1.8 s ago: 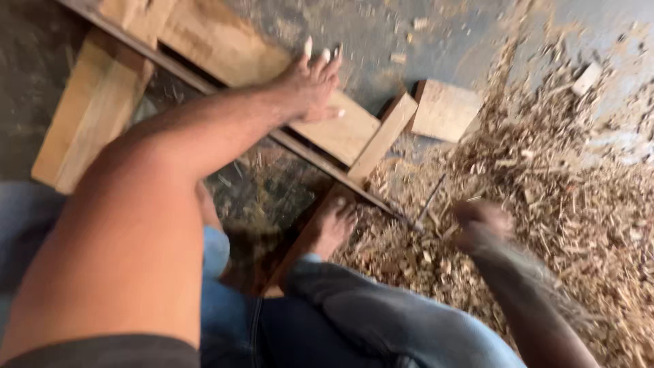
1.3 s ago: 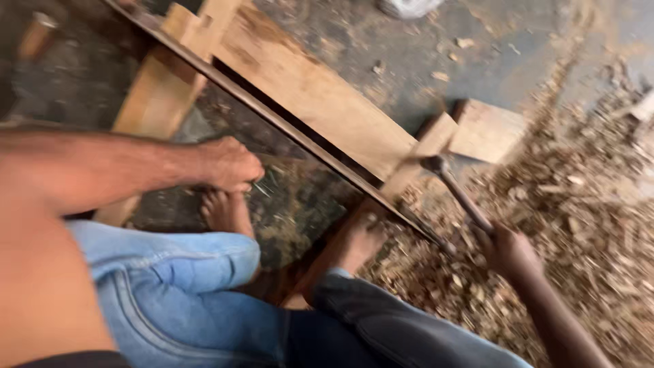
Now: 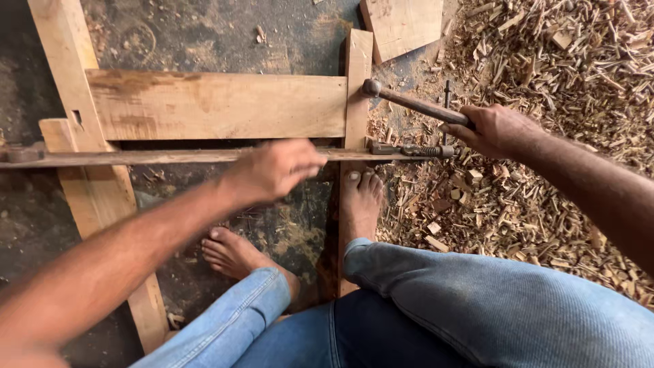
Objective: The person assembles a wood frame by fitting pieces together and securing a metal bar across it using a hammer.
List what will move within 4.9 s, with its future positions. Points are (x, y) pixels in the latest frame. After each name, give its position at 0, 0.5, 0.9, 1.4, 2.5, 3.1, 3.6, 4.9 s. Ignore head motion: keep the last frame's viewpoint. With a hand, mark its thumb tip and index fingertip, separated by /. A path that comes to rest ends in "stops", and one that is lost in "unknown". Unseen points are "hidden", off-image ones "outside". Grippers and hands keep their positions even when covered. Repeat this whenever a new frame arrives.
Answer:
hammer with wooden handle: (421, 106) (442, 101) (428, 103) (415, 114) (455, 135) (444, 127) (423, 110) (417, 114)
small steel nail: hidden hidden hidden hidden (343, 116) (343, 116) hidden (349, 95)
left hand: (310, 175)/(316, 166) (351, 91)/(349, 89) (353, 95)/(351, 89) (350, 102)/(349, 93) (334, 92)/(335, 77) (306, 104)/(296, 91) (338, 110)/(331, 105) (346, 101)/(350, 75)
right hand: (451, 129)/(467, 133) (464, 134)/(465, 144) (453, 136)/(446, 135) (441, 142)/(449, 149) (452, 143)/(455, 142) (454, 152)/(453, 155) (443, 140)/(445, 151) (439, 145)/(444, 154)

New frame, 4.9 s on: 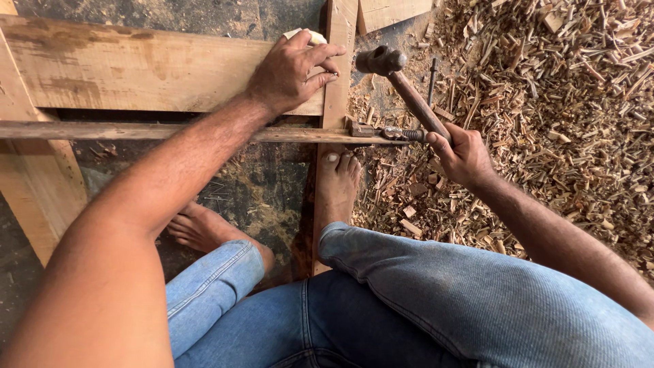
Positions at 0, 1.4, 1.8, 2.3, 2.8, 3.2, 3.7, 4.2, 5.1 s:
hammer with wooden handle: (411, 98) (438, 131) (462, 124) (522, 115) (554, 108) (432, 40) (400, 86) outside outside
left hand: (335, 79)/(340, 49) (255, 48)/(274, 21) (67, 67)/(44, 12) (115, 101)/(94, 63) (116, 90)/(102, 62) (101, 75)/(74, 40) (154, 198)/(154, 191) (206, 179)/(209, 165) (191, 177)/(184, 174)
right hand: (431, 135)/(435, 144) (447, 128)/(445, 123) (440, 122)/(439, 110) (449, 109)/(443, 98) (456, 103)/(449, 90) (450, 81)/(446, 81) (435, 107)/(444, 104) outside (329, 16)/(358, 20)

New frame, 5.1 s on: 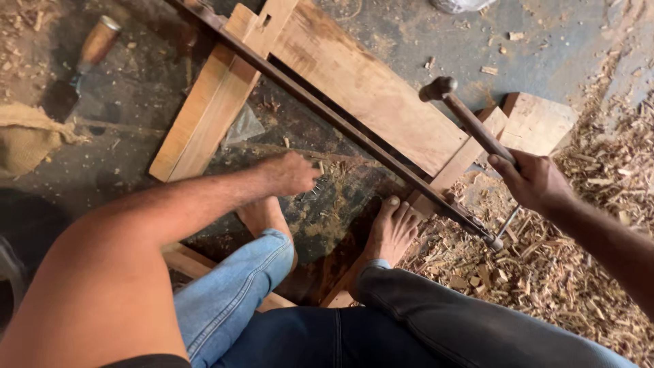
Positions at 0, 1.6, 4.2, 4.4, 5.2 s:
hammer with wooden handle: (473, 125) (345, 51) (368, 15) (344, 74) outside
left hand: (305, 183)/(302, 178) (267, 26)/(264, 20) unknown
right hand: (495, 158)/(500, 171) (364, 86)/(384, 109) (362, 91)/(367, 93) (348, 110)/(360, 113) (390, 77)/(397, 78)

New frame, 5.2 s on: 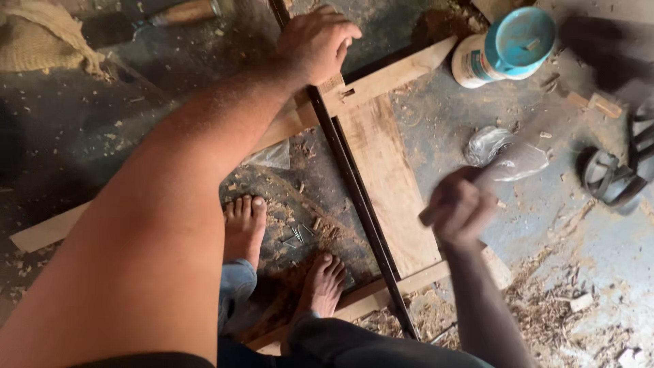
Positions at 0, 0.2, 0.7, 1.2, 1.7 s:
hammer with wooden handle: (526, 138) (448, 168) (438, 154) (408, 181) (405, 182)
right hand: (441, 180)/(443, 183) (407, 188)/(411, 189) (403, 188)/(410, 185) (412, 213)/(421, 217) (411, 210)/(421, 214)

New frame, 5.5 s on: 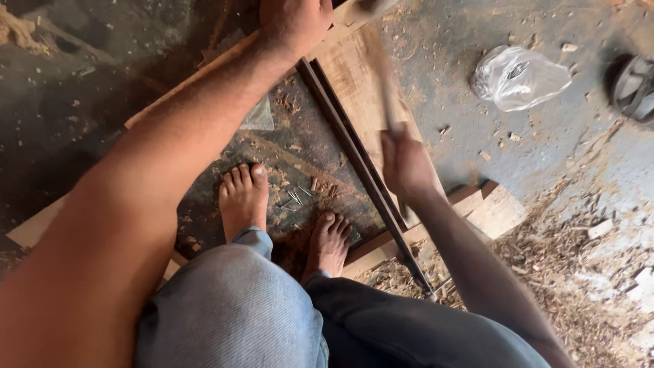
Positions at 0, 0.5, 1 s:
hammer with wooden handle: (386, 87) (423, 101) (464, 134)

